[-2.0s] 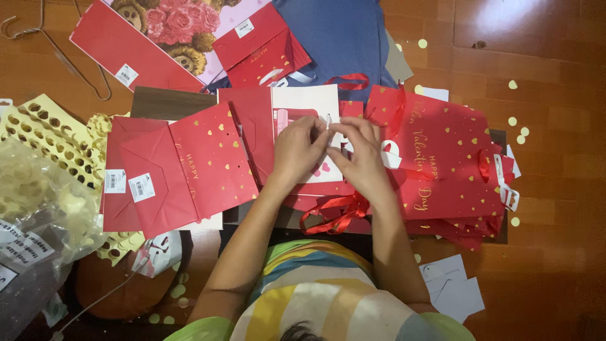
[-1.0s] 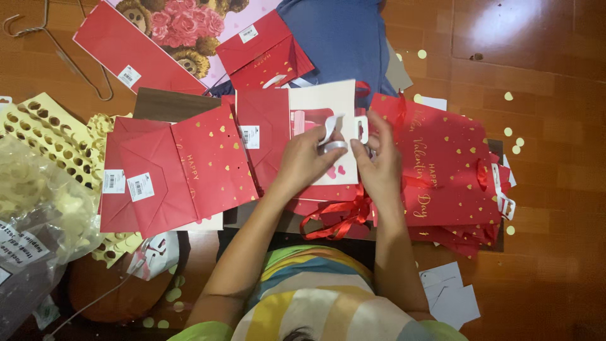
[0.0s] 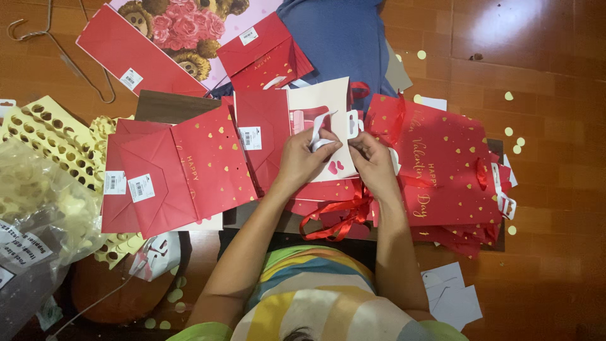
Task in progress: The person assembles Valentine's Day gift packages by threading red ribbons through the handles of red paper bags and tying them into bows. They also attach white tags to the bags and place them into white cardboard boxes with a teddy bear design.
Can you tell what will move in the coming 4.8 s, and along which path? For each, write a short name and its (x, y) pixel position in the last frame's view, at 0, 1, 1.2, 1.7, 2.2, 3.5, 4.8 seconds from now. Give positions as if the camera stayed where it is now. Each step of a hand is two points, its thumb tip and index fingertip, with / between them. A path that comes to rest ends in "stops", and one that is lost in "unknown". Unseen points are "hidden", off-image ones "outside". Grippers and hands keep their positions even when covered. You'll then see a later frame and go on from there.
white ribbon handle: (319, 133) (318, 131) (313, 126) (304, 122) (307, 140) (303, 137) (308, 141)
left hand: (338, 146)/(335, 143) (335, 142)/(334, 138) (330, 133)/(321, 119) (324, 121)/(320, 114) (331, 130)/(326, 129) (328, 128)/(325, 126) (331, 131)/(327, 133)
right hand: (348, 149)/(346, 145) (348, 145)/(346, 141) (364, 131)/(356, 124) (344, 145)/(344, 143) (363, 123)/(347, 112) (337, 127)/(338, 121) (348, 128)/(348, 127)

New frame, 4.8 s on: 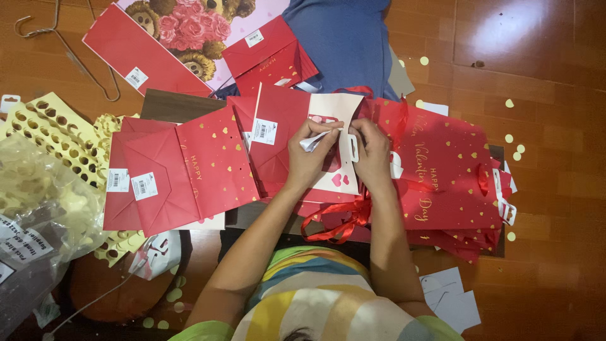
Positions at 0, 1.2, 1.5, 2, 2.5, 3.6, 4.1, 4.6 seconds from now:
white "Packed with Love" gift bag: (305, 139) (308, 140) (308, 140) (309, 140) (312, 140) (312, 122) (312, 125) (307, 142)
white ribbon handle: (312, 142) (320, 142) (320, 143) (319, 140) (311, 138) (344, 225) stops
white ribbon handle: hidden hidden hidden hidden hidden (357, 141) (359, 134) (363, 155)
left hand: (334, 133)/(330, 134) (341, 135)/(342, 131) (339, 134)/(340, 134) (337, 132)/(336, 133) (332, 131)/(331, 131) (360, 158)/(348, 142) (351, 147)/(348, 149) (354, 168)/(357, 167)
right hand: (351, 130)/(351, 129) (352, 135)/(356, 128) (357, 134)/(355, 127) (361, 128)/(360, 125) (362, 138)/(360, 129) (366, 161)/(356, 157) (358, 146)/(369, 124) (365, 146)/(365, 125)

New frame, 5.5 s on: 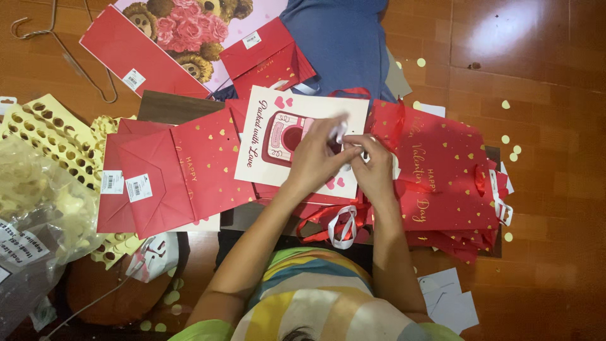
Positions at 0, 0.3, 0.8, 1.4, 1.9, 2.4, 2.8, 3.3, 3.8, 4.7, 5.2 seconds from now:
white ribbon handle: (340, 135) (338, 144) (333, 147) (332, 149) (332, 145) (329, 129) (317, 124) stops
left hand: (357, 151)/(345, 119) (353, 142)/(347, 132) (345, 136)/(342, 133) (342, 136)/(339, 134) (338, 130)/(334, 129) (347, 174)/(343, 160) (342, 156)/(335, 155) (339, 157)/(330, 156) (331, 148)/(324, 149) (339, 156)/(337, 148) (339, 156)/(338, 154)
right hand: (352, 149)/(348, 138) (357, 147)/(377, 115) (358, 144)/(357, 132) (352, 144)/(351, 134) (361, 136)/(358, 130) (383, 133)/(378, 120) (346, 163)/(346, 150) (349, 160)/(348, 147) (348, 163)/(371, 125) (346, 162)/(345, 151) (347, 161)/(345, 154)

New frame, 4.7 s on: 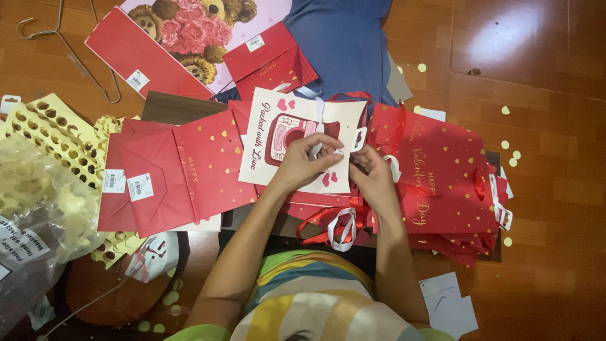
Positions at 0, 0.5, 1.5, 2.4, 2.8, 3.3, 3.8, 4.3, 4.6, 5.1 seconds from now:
white "Packed with Love" gift bag: (301, 141) (301, 141) (303, 142) (282, 120) (200, 164) stops
white ribbon handle: (319, 124) (320, 123) (325, 136) (353, 232) (358, 238) (360, 240) (350, 187) (372, 210) (365, 234) (365, 234)
left hand: (339, 158)/(337, 151) (340, 158)/(338, 156) (338, 164)/(332, 164) (362, 194)/(364, 183) (353, 179)/(356, 161) (327, 156)/(324, 130) (324, 158)/(323, 156) (321, 160)/(332, 139) (329, 162)/(332, 152) (316, 149)/(313, 121)
right hand: (346, 165)/(346, 154) (347, 163)/(346, 156) (372, 151)/(360, 155) (362, 161)/(355, 150) (350, 154)/(345, 135) (340, 161)/(343, 140) (339, 165)/(342, 149) (391, 150)/(402, 131) (380, 151)/(388, 134) (327, 166)/(337, 153)

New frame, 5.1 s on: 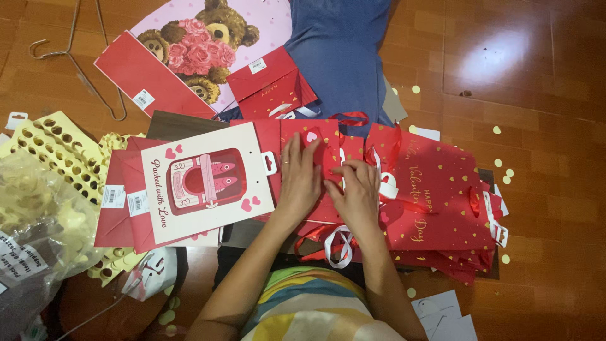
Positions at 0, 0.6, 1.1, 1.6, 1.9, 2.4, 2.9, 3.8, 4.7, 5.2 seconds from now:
red ribbon handle: hidden (330, 144) (330, 165) (335, 169) (345, 169) (343, 174) (350, 180) (297, 185) (300, 183) (302, 187)
left hand: (317, 166)/(315, 140) (325, 162)/(307, 125) (317, 163)/(298, 125) (327, 172)/(336, 158) (338, 175)/(340, 164) (341, 179)/(344, 165) (342, 171)/(344, 160) (337, 161)/(335, 161) (337, 163)/(336, 161) (324, 162)/(329, 157)
right hand: (327, 183)/(337, 171) (335, 172)/(347, 155) (333, 177)/(342, 171) (339, 175)/(346, 172) (345, 175)/(351, 172) (344, 183)/(351, 180) (362, 202)/(363, 202) (353, 170)/(355, 155) (347, 170)/(349, 165) (348, 171)/(363, 151)

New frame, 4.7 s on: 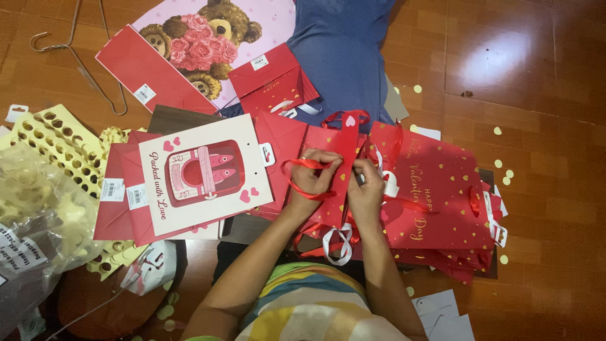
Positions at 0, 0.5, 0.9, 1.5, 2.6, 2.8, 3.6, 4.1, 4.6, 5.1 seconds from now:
small red gift bag with gold hearts: (314, 169) (316, 168) (315, 168) (315, 167) (314, 167) (314, 166) (314, 166) (315, 166) (315, 167) (375, 141)
red ribbon handle: (300, 180) (302, 184) (324, 205) (315, 192) (310, 195) (309, 194) (307, 197) (305, 197) (304, 196) (330, 234)
left hand: (337, 161)/(336, 159) (324, 159)/(329, 155) (331, 202)/(338, 189) (336, 167)/(330, 169) (336, 170)/(330, 170) (335, 169)/(330, 170) (338, 176)/(332, 173) (335, 172)/(329, 171) (335, 171)/(328, 170) (358, 235)/(373, 225)
right hand: (346, 167)/(349, 163) (347, 169)/(363, 149) (352, 168)/(357, 151) (351, 176)/(347, 175) (343, 186)/(343, 175) (344, 185)/(343, 178) (344, 183)/(344, 179) (342, 185)/(342, 181) (347, 177)/(345, 180) (417, 177)/(417, 173)

